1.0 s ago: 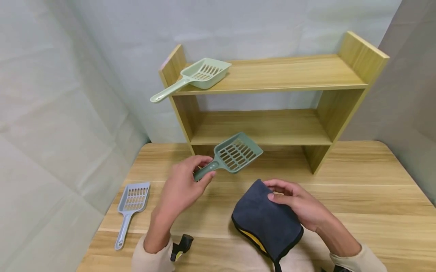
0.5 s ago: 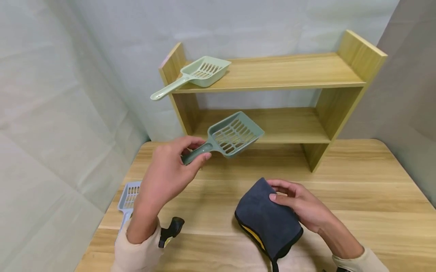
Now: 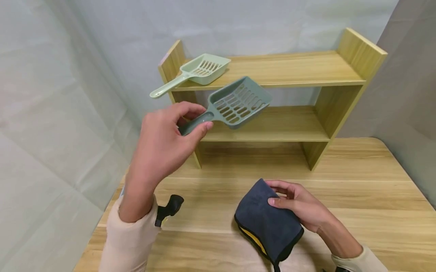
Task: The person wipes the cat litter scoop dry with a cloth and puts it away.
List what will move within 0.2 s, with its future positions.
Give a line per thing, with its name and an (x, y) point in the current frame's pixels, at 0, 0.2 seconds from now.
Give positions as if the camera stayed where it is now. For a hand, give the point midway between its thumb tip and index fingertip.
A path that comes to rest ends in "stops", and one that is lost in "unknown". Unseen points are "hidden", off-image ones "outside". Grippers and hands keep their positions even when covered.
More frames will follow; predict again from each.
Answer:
dark green litter scoop: (234, 106) (239, 91)
left hand: (201, 119) (206, 103)

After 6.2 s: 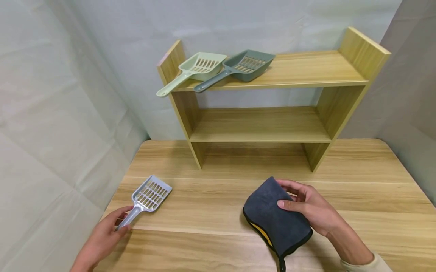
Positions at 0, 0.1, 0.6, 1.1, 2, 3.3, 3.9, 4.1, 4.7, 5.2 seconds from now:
light blue litter scoop: (149, 197) (154, 198) (177, 194) (198, 192) (244, 195) (250, 193) (248, 189) (248, 190) (248, 194) (248, 189)
dark gray and yellow cloth: (277, 217) (277, 217) (277, 216) (277, 212) (275, 214) (272, 214) (281, 206) (280, 207) (270, 215) (274, 209)
left hand: (124, 217) (128, 217) (150, 209) (174, 201) (224, 199) (239, 199) (230, 195) (230, 195) (238, 199) (232, 195)
right hand: (268, 192) (268, 193) (267, 193) (270, 189) (264, 188) (256, 186) (271, 178) (268, 179) (255, 187) (264, 182)

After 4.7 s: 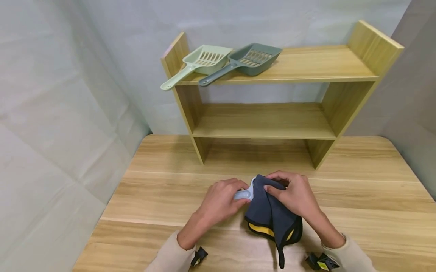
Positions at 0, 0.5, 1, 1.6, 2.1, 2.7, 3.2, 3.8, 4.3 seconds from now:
light blue litter scoop: (252, 190) (252, 185) (251, 185) (249, 183) (249, 183) (244, 179) (248, 185) (248, 181) (237, 172)
dark gray and yellow cloth: (272, 212) (277, 206) (280, 203) (271, 207) (269, 207) (274, 202) (269, 209) (275, 203) (285, 191)
left hand: (241, 196) (234, 191) (231, 188) (236, 191) (234, 189) (223, 185) (232, 190) (227, 187) (213, 179)
right hand: (258, 184) (268, 178) (270, 176) (259, 179) (258, 178) (266, 176) (254, 183) (265, 177) (280, 167)

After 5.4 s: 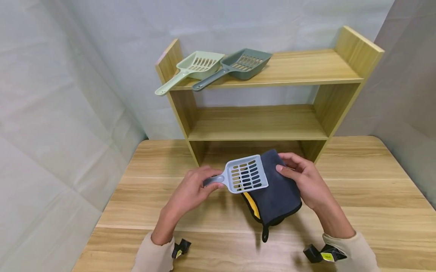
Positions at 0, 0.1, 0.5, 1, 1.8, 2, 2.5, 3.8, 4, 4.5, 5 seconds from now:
dark gray and yellow cloth: (274, 189) (275, 188) (269, 197) (265, 210) (272, 206) (268, 210) (269, 209) (259, 214) (268, 210) (275, 200) (258, 216)
right hand: (267, 163) (268, 163) (263, 165) (257, 172) (262, 169) (258, 171) (259, 171) (253, 177) (257, 174) (265, 168) (251, 176)

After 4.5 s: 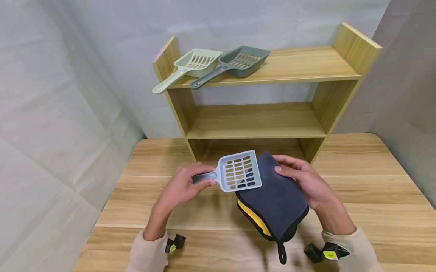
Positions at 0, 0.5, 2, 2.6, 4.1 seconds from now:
light blue litter scoop: (234, 172) (244, 179) (247, 195) (242, 191) (231, 170)
dark gray and yellow cloth: (274, 198) (257, 214) (272, 205) (276, 199) (270, 198)
left hand: (209, 179) (219, 185) (221, 195) (217, 193) (206, 177)
right hand: (264, 165) (250, 174) (252, 178) (258, 174) (263, 176)

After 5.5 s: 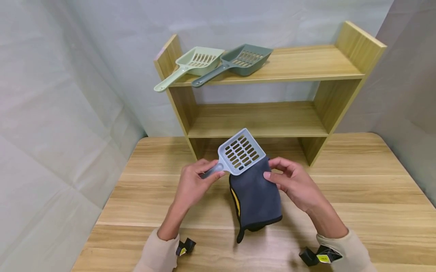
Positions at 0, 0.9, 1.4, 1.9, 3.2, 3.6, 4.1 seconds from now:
light blue litter scoop: (238, 155) (242, 156) (237, 155) (236, 161) (251, 123) (272, 99) (286, 68)
dark gray and yellow cloth: (256, 195) (250, 206) (263, 188) (288, 175) (284, 200) (282, 200) (279, 200)
left hand: (215, 168) (218, 169) (212, 169) (211, 173) (219, 138) (236, 114) (256, 85)
right hand: (257, 174) (246, 186) (267, 164) (292, 150) (290, 174) (288, 175) (285, 175)

